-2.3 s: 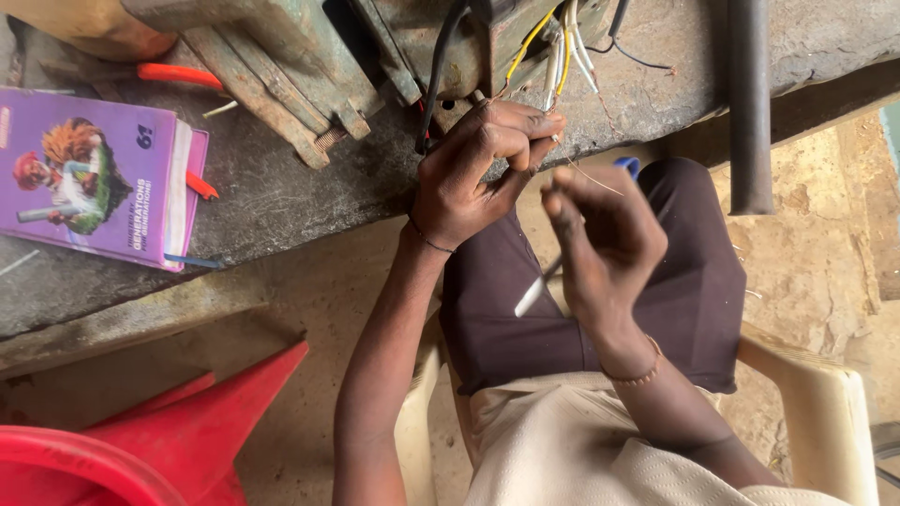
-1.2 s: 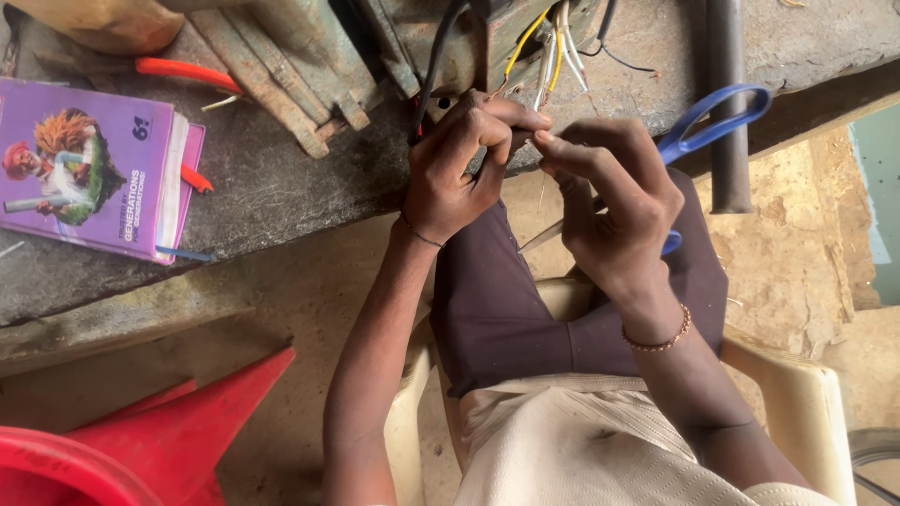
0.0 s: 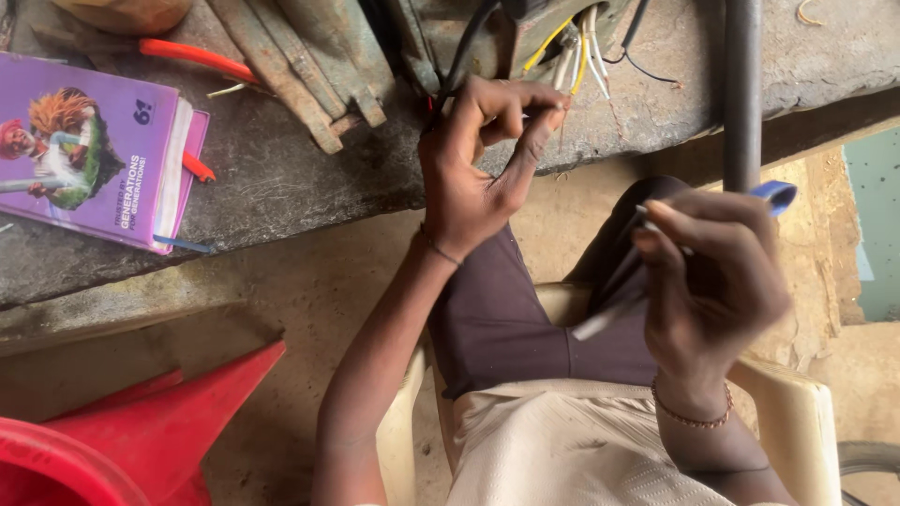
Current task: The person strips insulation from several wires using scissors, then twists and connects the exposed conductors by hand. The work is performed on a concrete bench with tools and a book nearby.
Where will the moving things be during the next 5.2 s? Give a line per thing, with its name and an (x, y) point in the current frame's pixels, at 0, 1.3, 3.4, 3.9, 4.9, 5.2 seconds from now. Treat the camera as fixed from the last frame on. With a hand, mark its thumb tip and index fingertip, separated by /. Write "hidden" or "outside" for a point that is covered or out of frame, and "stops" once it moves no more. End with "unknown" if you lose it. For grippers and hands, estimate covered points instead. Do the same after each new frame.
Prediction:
blue-handled scissors: (689, 256) (801, 193) hidden hidden hidden hidden
white wire with long stripped end: (561, 70) (572, 95) (530, 98) stops
left hand: (541, 115)/(515, 134) (572, 152)/(532, 182) (462, 183)/(453, 177) (434, 148)/(421, 147) (543, 166)/(535, 165) (510, 179)/(517, 168)
right hand: (653, 227)/(662, 223) (613, 228)/(670, 195) unknown

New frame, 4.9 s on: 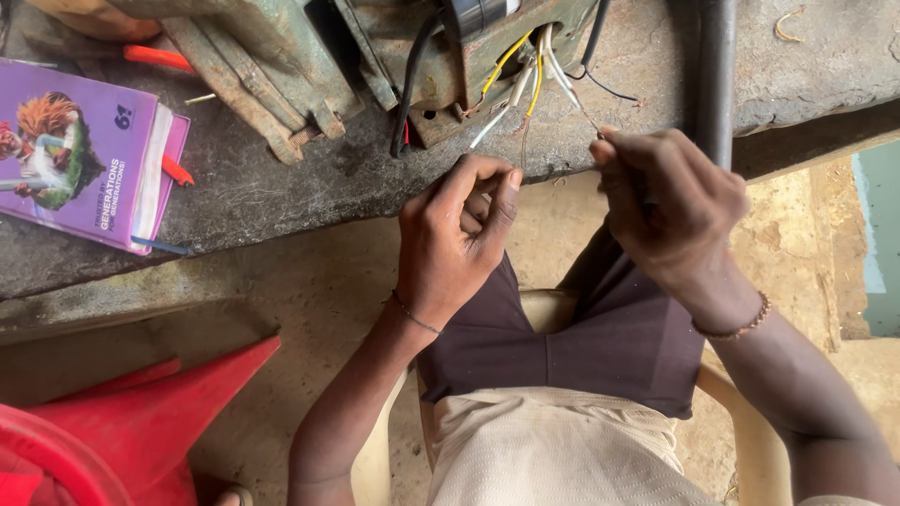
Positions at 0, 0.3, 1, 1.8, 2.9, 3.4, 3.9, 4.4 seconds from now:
black cable with red wires: (405, 96) (405, 96) (405, 96) (407, 102) (395, 192) (411, 188) (407, 185) (486, 261)
left hand: (516, 182)/(509, 180) (476, 197)/(485, 185) (438, 164)/(410, 150) (414, 171)/(391, 132) (407, 223)/(368, 157) (530, 277)/(530, 244) (498, 250)/(497, 241) (480, 226)/(481, 212)
right hand: (593, 150)/(603, 149) (635, 141)/(594, 173) (663, 198)/(610, 250) (670, 207)/(625, 235) (563, 294)/(547, 282) (558, 279)/(553, 261) (545, 279)/(537, 263) (499, 291)/(493, 251)

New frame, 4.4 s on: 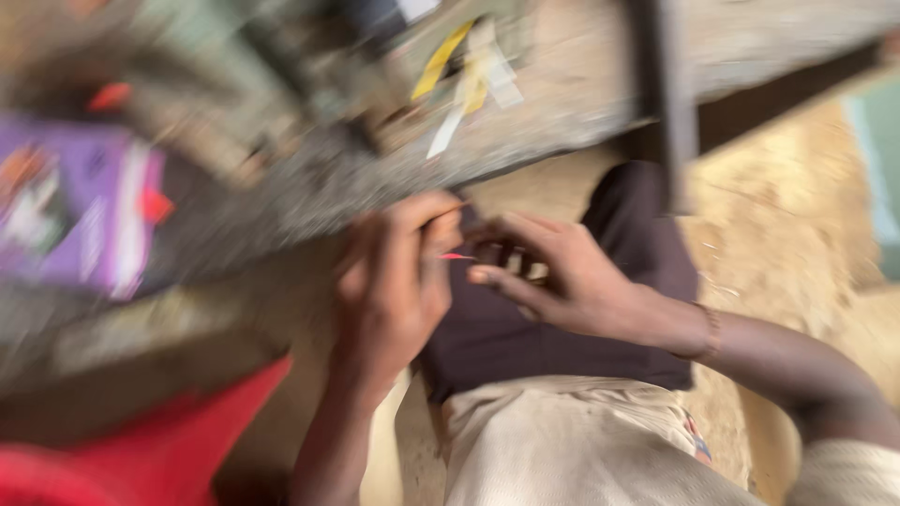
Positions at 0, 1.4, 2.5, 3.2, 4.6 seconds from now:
white wire pair: (499, 73) (499, 73) (497, 73) (495, 72) (482, 80)
black cable with red wires: (453, 256) (379, 126) (366, 109) (361, 109) (346, 128)
black cable with thin dark wires: (521, 56) (521, 56) (521, 56) (514, 59) (506, 81)
left hand: (445, 222)/(441, 207) (516, 134)/(508, 108) (483, 132)/(508, 101) (491, 135)/(510, 104) (458, 164)/(455, 139)
right hand: (477, 284)/(467, 245) (551, 135)/(567, 94) (536, 124)/(526, 133) (540, 93)/(532, 136) (514, 145)/(513, 103)

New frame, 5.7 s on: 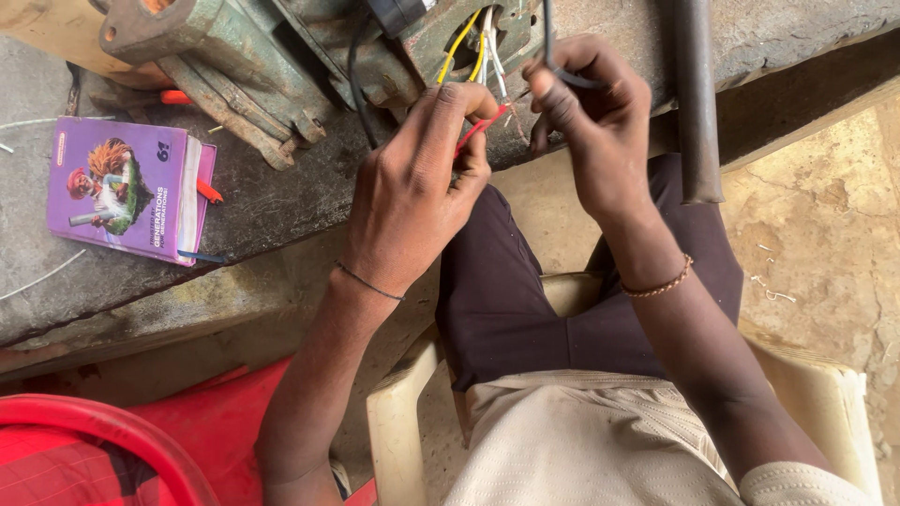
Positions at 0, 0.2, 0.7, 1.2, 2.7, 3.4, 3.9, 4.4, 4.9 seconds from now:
white wire pair: (496, 65) (496, 65) (490, 62) (486, 70) (497, 66) (498, 65) (493, 61) (506, 72) (509, 44)
black cable with red wires: (363, 118) (355, 123) (349, 117) (351, 119) (368, 111) (368, 109) (365, 105) (393, 154) (429, 152)
black cable with thin dark wires: (550, 65) (585, 33) (539, 44) stops
left hand: (482, 134)/(482, 106) (484, 127)/(480, 103) (478, 127)/(474, 107) (469, 127)/(464, 113) (478, 141)/(480, 135) (476, 141)/(479, 131) (474, 141)/(474, 130) (517, 209)/(503, 166) (528, 119)/(538, 123)
right hand: (538, 85)/(542, 79) (581, 50)/(578, 52) (493, 170)/(522, 123) (473, 144)/(499, 117) (517, 121)/(505, 114) (504, 136)/(502, 117) (517, 114)/(496, 135) (534, 125)/(542, 116) (585, 53)/(571, 85)

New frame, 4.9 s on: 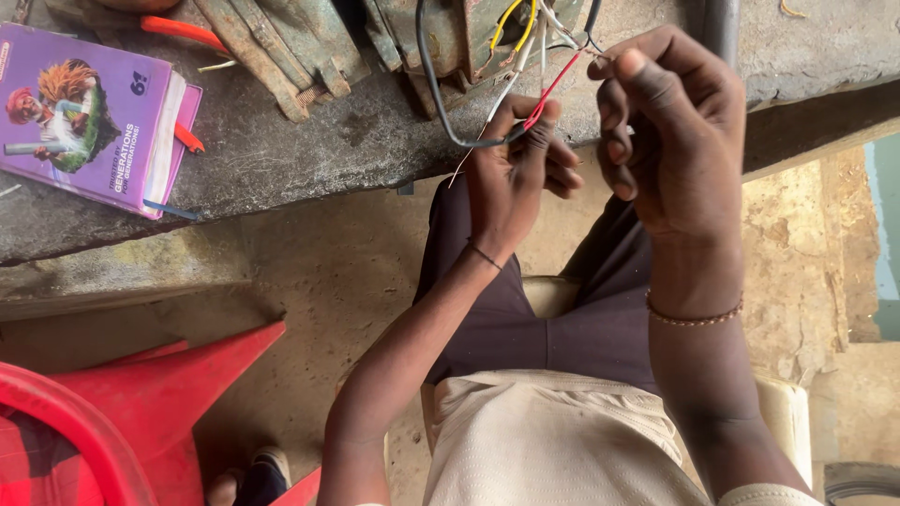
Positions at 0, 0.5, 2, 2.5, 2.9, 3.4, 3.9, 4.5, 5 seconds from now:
white wire pair: (562, 31) (562, 58) stops
black cable with red wires: (450, 132) (434, 138) (542, 106) stops
yellow wire: (503, 21) (503, 21) (503, 21) (503, 21) (511, 26) (531, 17) (552, 29) (555, 13) (559, 1)
black cable with thin dark wires: (588, 34) (588, 34) (588, 34) (588, 34) (588, 34) (588, 34) (588, 34) (620, 55) (598, 54)
left hand: (552, 115)/(557, 121) (532, 158)/(529, 142) (497, 105)/(484, 56) (476, 87)/(466, 69) (475, 87)/(472, 72) (508, 66)/(512, 57) (567, 35)/(574, 5) (605, 32)/outside (575, 70)/(595, 46)
right hand: (637, 53)/(614, 84) (636, 99)/(629, 99) (735, 90)/(728, 102) (729, 115)/(719, 124) (732, 121)/(724, 125) (721, 117)/(715, 121) (629, 95)/(662, 59) (702, 57)/(690, 52) (675, 47)/(669, 46)

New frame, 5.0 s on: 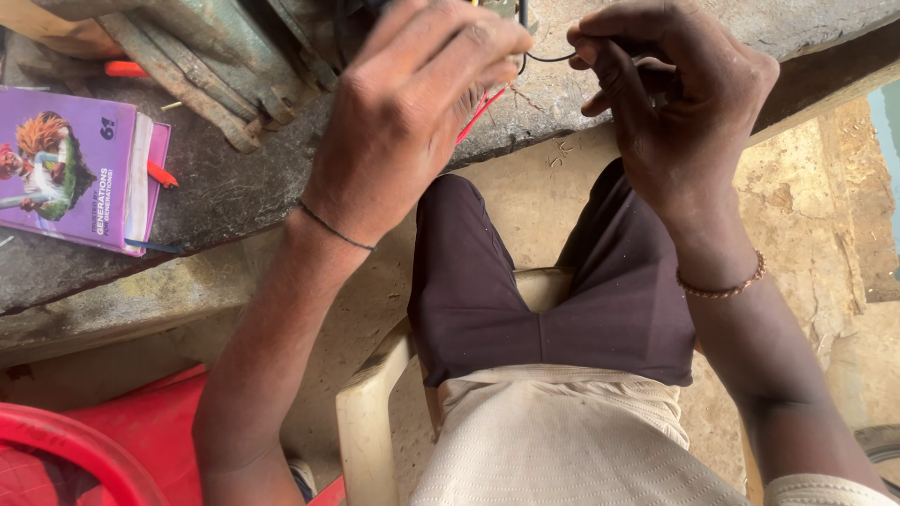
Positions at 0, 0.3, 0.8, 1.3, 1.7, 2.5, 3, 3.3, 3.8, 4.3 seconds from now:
yellow wire: (475, 4) hidden hidden hidden (539, 17) (542, 35) (535, 37) (536, 36) (541, 35) (534, 31)
black cable with thin dark wires: (526, 51) (545, 46) (574, 47) (531, 48) (552, 51) (554, 36) (551, 36) (549, 36) (548, 31) hidden
left hand: (503, 69)/(514, 46) (471, 34)/outside outside (511, 18)/outside (539, 29)/outside (546, 49)/(503, 42) (534, 50)/(496, 38) (534, 54)/(504, 34) (528, 16)/(520, 20) (523, 31)/(512, 16)
right hand: (603, 34)/(595, 34) (613, 47)/(621, 51) (613, 119)/(628, 100) (605, 80)/(604, 75) (590, 21)/(575, 15) (586, 44)/(587, 32) (597, 52)/(559, 33) (590, 75)/(571, 32) (571, 35)/(569, 68) (543, 55)/(557, 26)

